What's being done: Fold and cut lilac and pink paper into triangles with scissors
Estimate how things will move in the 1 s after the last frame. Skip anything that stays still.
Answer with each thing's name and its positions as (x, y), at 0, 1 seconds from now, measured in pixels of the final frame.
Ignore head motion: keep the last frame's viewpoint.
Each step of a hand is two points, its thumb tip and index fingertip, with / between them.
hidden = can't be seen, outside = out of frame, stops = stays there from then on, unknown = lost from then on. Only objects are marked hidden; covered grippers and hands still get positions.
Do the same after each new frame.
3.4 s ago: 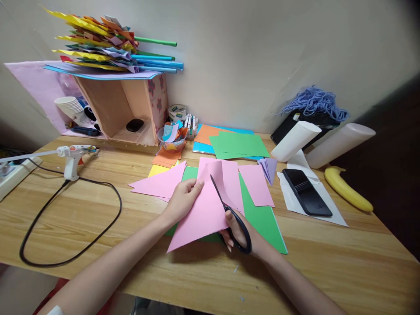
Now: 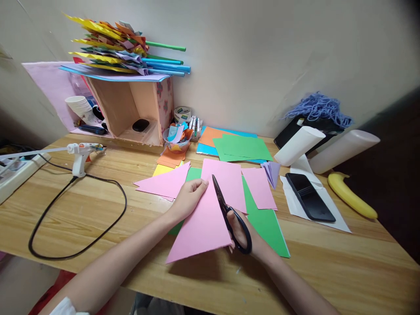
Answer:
pink paper piece with a pointed corner: (203, 226) (175, 177)
left hand: (224, 185)/(217, 198) (200, 173)/(199, 161)

